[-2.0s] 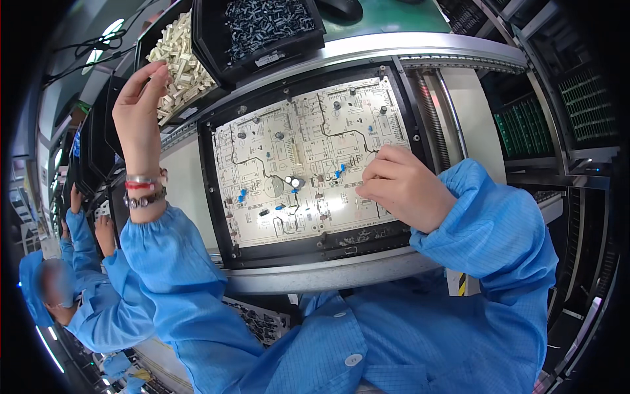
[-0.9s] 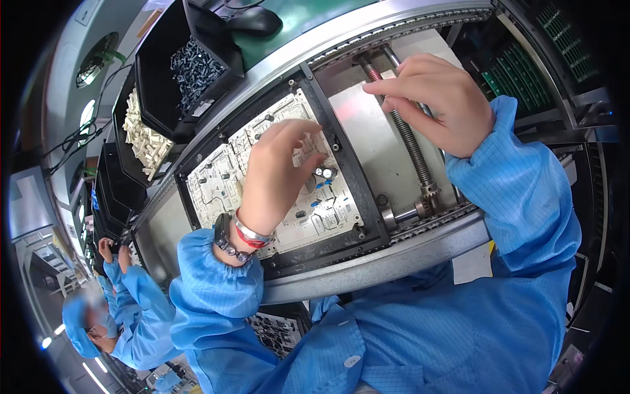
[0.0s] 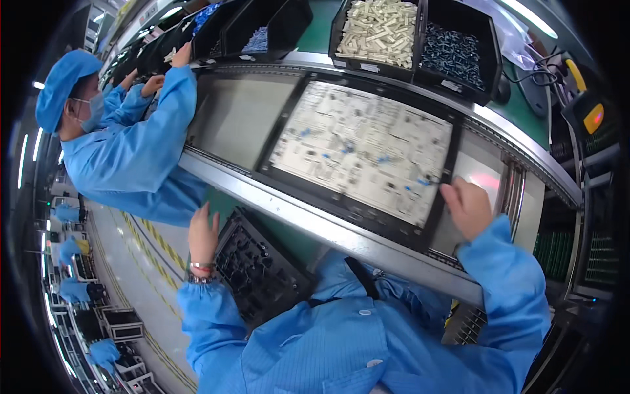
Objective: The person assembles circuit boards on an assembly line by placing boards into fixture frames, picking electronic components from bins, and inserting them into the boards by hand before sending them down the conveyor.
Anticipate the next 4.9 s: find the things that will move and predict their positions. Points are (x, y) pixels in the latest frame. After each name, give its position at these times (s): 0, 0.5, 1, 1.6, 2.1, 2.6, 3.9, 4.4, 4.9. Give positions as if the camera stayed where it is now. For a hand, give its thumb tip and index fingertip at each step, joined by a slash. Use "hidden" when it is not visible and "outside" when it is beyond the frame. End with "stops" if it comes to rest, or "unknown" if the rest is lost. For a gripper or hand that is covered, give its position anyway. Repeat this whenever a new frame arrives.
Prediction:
black fixture frame: (359, 156) (378, 133) stops
white circuit board: (359, 153) (372, 127) stops
black fixture frame: (258, 268) (291, 312) (459, 346) (517, 235) (514, 224) (518, 230) (509, 222) (518, 230) (522, 238)
white circuit board: hidden hidden hidden hidden hidden hidden (432, 369) outside (583, 243)
left hand: (214, 216)/(209, 203) (239, 270)/(231, 264) (449, 363)/(448, 332) (474, 196)/(478, 201) (462, 187)/(468, 193) (478, 184)/(480, 196) (465, 179)/(469, 190) (463, 178)/(476, 199) (461, 181)/(477, 201)
right hand: (440, 187)/(453, 197) (456, 200)/(450, 203) (472, 335)/(462, 303) (566, 232)/(553, 232) (558, 219)/(547, 224) (505, 342)/(504, 336) (414, 381)/(409, 380) outside (581, 295)/(583, 278)

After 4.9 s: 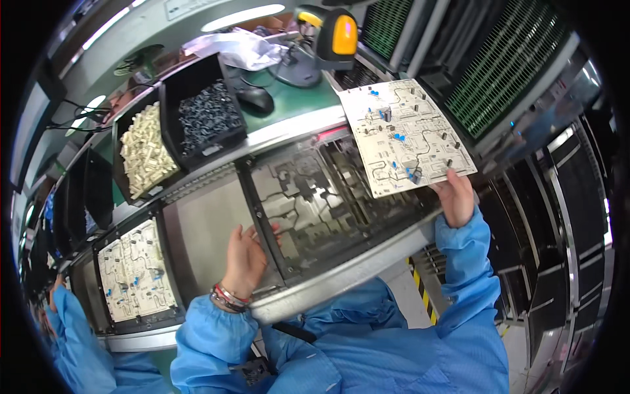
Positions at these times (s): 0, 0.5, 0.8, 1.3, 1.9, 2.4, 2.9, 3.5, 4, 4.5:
black fixture frame: (335, 202) (330, 199) (329, 200) (325, 200) (317, 190) (317, 190) (313, 201) (301, 202) stops
white circuit board: (406, 136) (382, 109) (374, 82) (379, 81) (358, 198) (333, 192) (319, 200) (301, 200) stops
left hand: (238, 225)/(267, 221) (239, 233)/(266, 228) (241, 233)/(268, 225) (238, 232)/(262, 224) (276, 233)/(268, 201) (229, 230)/(232, 212) (227, 226)/(234, 215) (278, 284)/(278, 245) (272, 283)/(275, 248) (249, 272)/(261, 245)
right hand: (454, 170)/(444, 153) (431, 134)/(418, 123) (402, 103)/(394, 96) (417, 101)/(408, 96) (424, 135)/(395, 142) (399, 179)/(391, 153) (388, 191)/(384, 163) (360, 228)/(344, 203) (344, 241)/(331, 234) (390, 221)/(372, 202)

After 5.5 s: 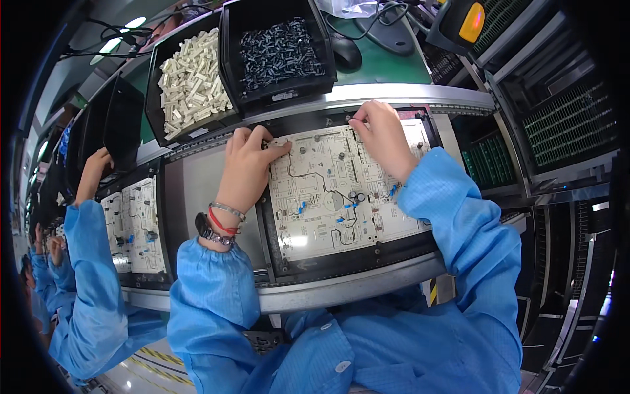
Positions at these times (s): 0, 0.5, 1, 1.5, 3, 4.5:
left hand: (266, 157)/(287, 145) (258, 164)/(285, 147) (240, 130)/(249, 114) (225, 85)/(223, 80) (280, 183)/(282, 166) (336, 184)/(348, 146)
right hand: (353, 124)/(358, 118) (426, 120)/(427, 111) (395, 97)/(385, 77) (294, 77)/(292, 73) (326, 228)/(313, 221) (421, 103)/(406, 84)

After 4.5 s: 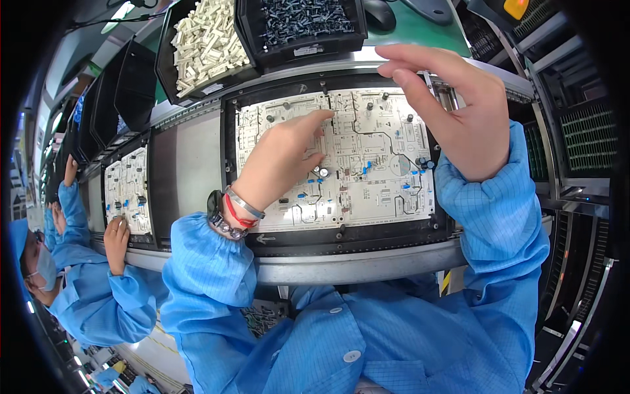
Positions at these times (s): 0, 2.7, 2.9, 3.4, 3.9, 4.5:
black fixture frame: hidden (224, 367) (232, 344) hidden hidden (278, 326)
left hand: (318, 155)/(333, 115) (259, 374)/(246, 375) (285, 345)/(272, 342) (224, 96)/(227, 79) (238, 58)/(237, 56) (255, 50)/(256, 44)
right hand: (408, 76)/(390, 52) outside outside (414, 107)/(404, 97) (383, 160)/(374, 151) (362, 201)/(359, 195)

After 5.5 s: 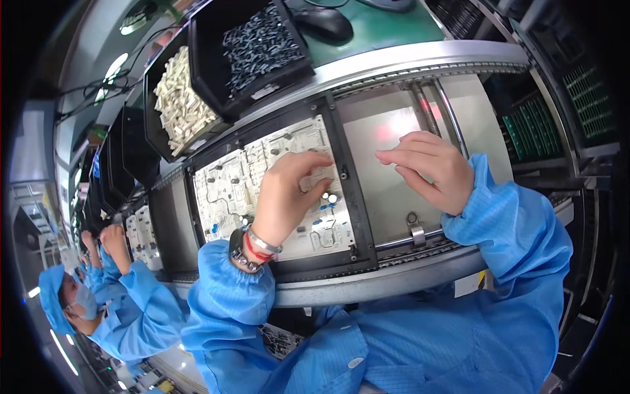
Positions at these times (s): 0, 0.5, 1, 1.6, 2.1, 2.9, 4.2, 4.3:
black fixture frame: (282, 340) (282, 340) (282, 340) (282, 340) (282, 340) (274, 326) (416, 227) (421, 220)
left hand: (327, 185)/(331, 163) (317, 182)/(321, 166) (310, 184)/(314, 167) (304, 187)/(305, 170) (297, 188)/(310, 181) (234, 319)/(230, 320) (383, 365)/(329, 378) (401, 353)/(354, 364)

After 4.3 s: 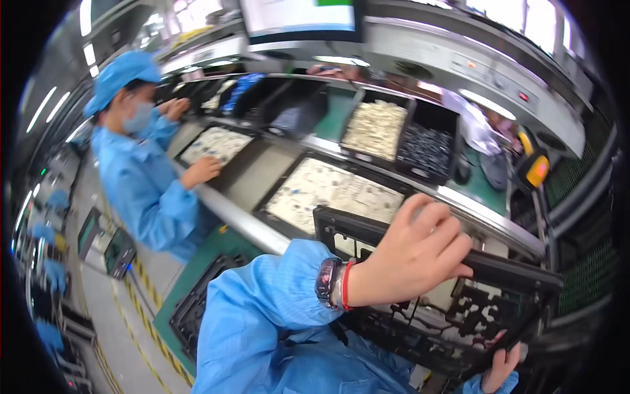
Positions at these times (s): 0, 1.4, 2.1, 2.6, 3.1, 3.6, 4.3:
black fixture frame: (435, 295) (462, 274) (471, 278) (465, 273) stops
white circuit board: hidden hidden hidden outside outside outside (520, 283)
left hand: (461, 273)/(464, 239) (414, 240)/(414, 219) (410, 252)/(419, 239) (411, 238)/(413, 225) (440, 275)/(452, 251) (436, 310)/(485, 345) (453, 294)/(510, 336)
right hand: (502, 339)/(500, 325) (529, 293)/(522, 289) outside outside outside unknown

